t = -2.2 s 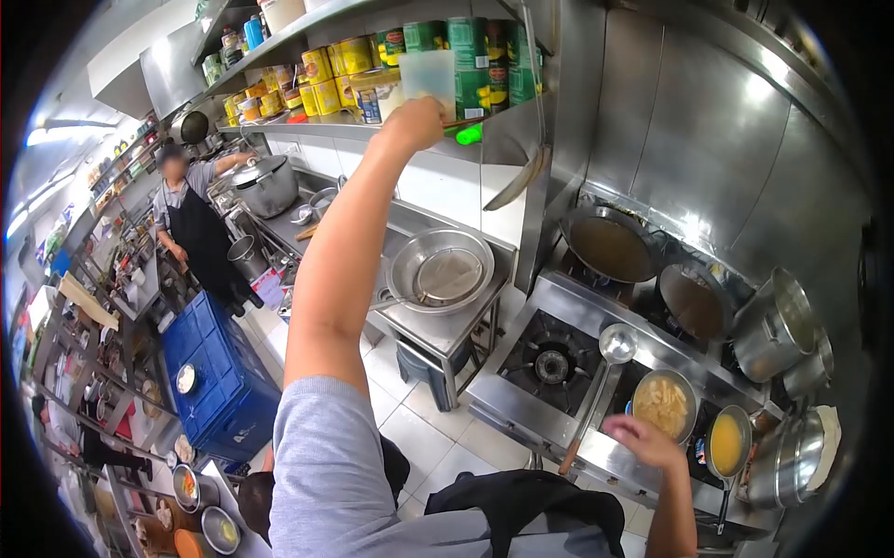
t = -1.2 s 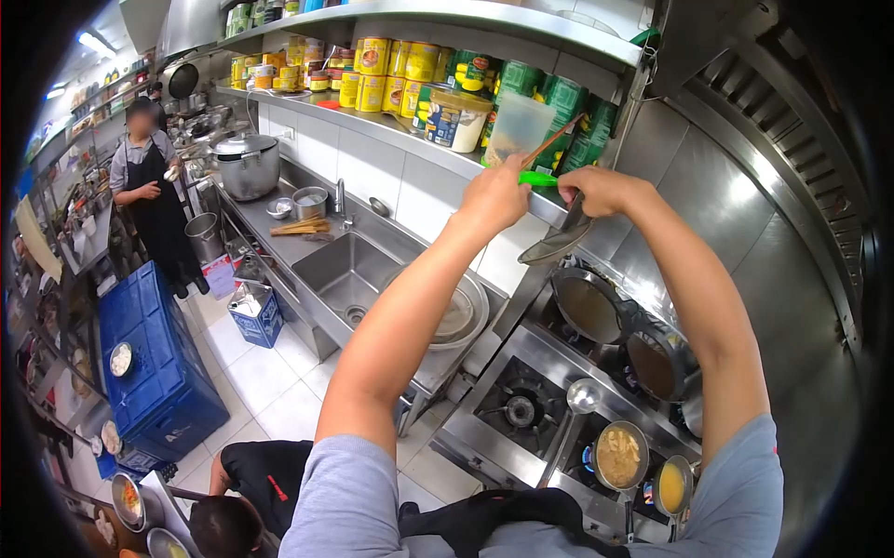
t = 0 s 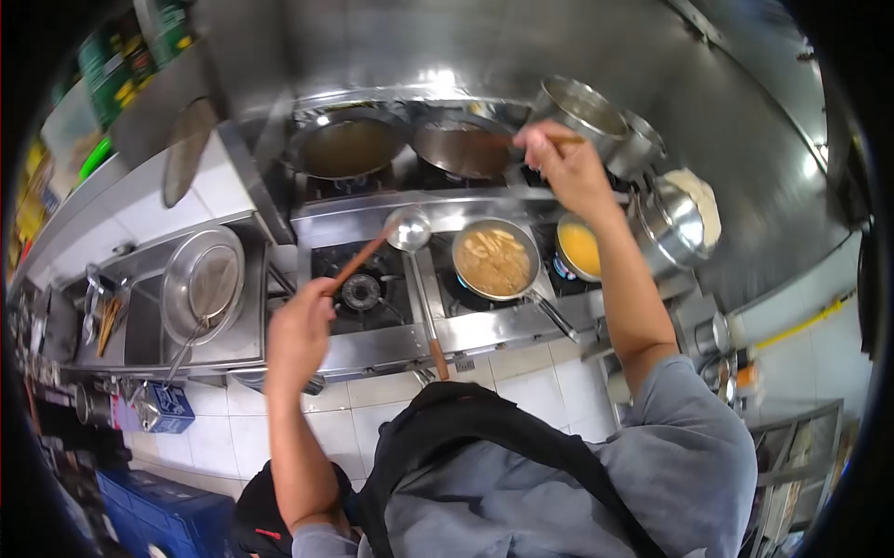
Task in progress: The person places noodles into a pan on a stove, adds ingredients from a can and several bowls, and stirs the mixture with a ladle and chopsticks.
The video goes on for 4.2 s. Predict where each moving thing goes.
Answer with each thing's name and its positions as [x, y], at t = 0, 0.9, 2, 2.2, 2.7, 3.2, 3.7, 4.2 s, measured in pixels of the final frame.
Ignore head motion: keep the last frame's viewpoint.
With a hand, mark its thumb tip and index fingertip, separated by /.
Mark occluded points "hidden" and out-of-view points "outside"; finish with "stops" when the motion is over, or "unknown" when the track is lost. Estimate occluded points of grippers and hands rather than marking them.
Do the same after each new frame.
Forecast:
brown wooden chopstick: [358, 261] [505, 271] [505, 264] [471, 250] [501, 264] [496, 264] [494, 258] [512, 273]
brown wooden chopstick: [528, 141] [541, 252] [536, 261] [533, 251] [523, 244] [544, 247] [532, 246] [524, 256]
left hand: [324, 303]/[328, 284] [492, 271]/[486, 271] [485, 264]/[484, 264] [467, 257]/[462, 261] [489, 267]/[483, 268] [488, 266]/[481, 264] [489, 263]/[483, 264] [496, 275]/[494, 277]
right hand: [527, 142]/[519, 150] [547, 246]/[543, 254] [547, 253]/[544, 256] [540, 248]/[537, 251] [528, 243]/[523, 247] [550, 242]/[546, 243] [542, 244]/[536, 247] [530, 250]/[525, 252]

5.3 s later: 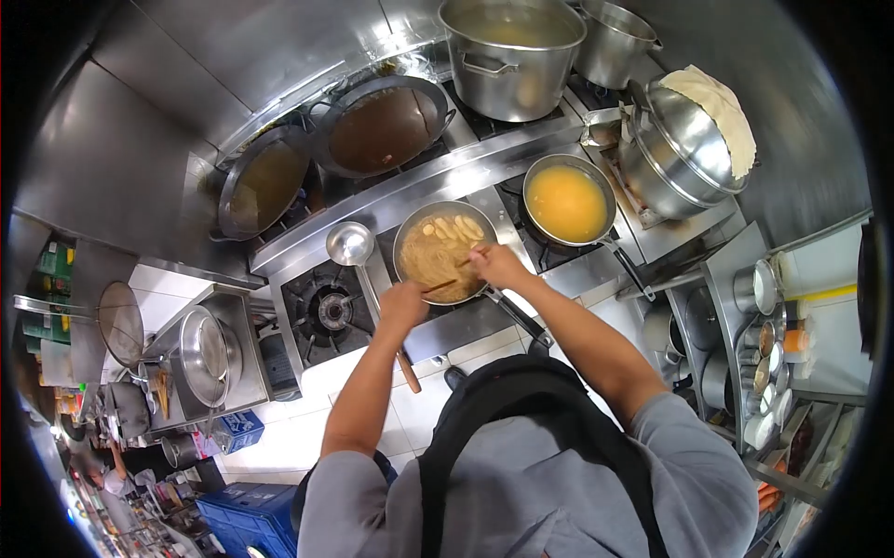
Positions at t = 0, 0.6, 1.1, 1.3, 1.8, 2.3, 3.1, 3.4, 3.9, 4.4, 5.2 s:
brown wooden chopstick: [436, 287] [412, 288] [433, 283] [404, 283] [425, 274] [428, 275] [414, 292] [422, 275] [413, 288] [439, 267] [428, 277]
brown wooden chopstick: [465, 262] [483, 248] [449, 264] [483, 259] [482, 252] [469, 264] [483, 255] [488, 254] [469, 262] [479, 252] [480, 256]
left hand: [413, 297]/[413, 292] [400, 300]/[403, 295] [407, 293]/[407, 289] [393, 292]/[391, 293] [411, 278]/[405, 280] [406, 288]/[406, 285] [394, 297]/[398, 294] [406, 284]/[404, 282] [398, 294]/[401, 293] [415, 281]/[419, 273] [403, 284]/[400, 284]
right hand: [475, 252]/[474, 256] [479, 248]/[480, 250] [467, 260]/[464, 259] [482, 255]/[482, 254] [489, 251]/[487, 251] [484, 261]/[483, 260] [481, 252]/[480, 254] [486, 251]/[490, 250] [481, 257]/[478, 256] [489, 245]/[489, 244] [488, 251]/[486, 248]

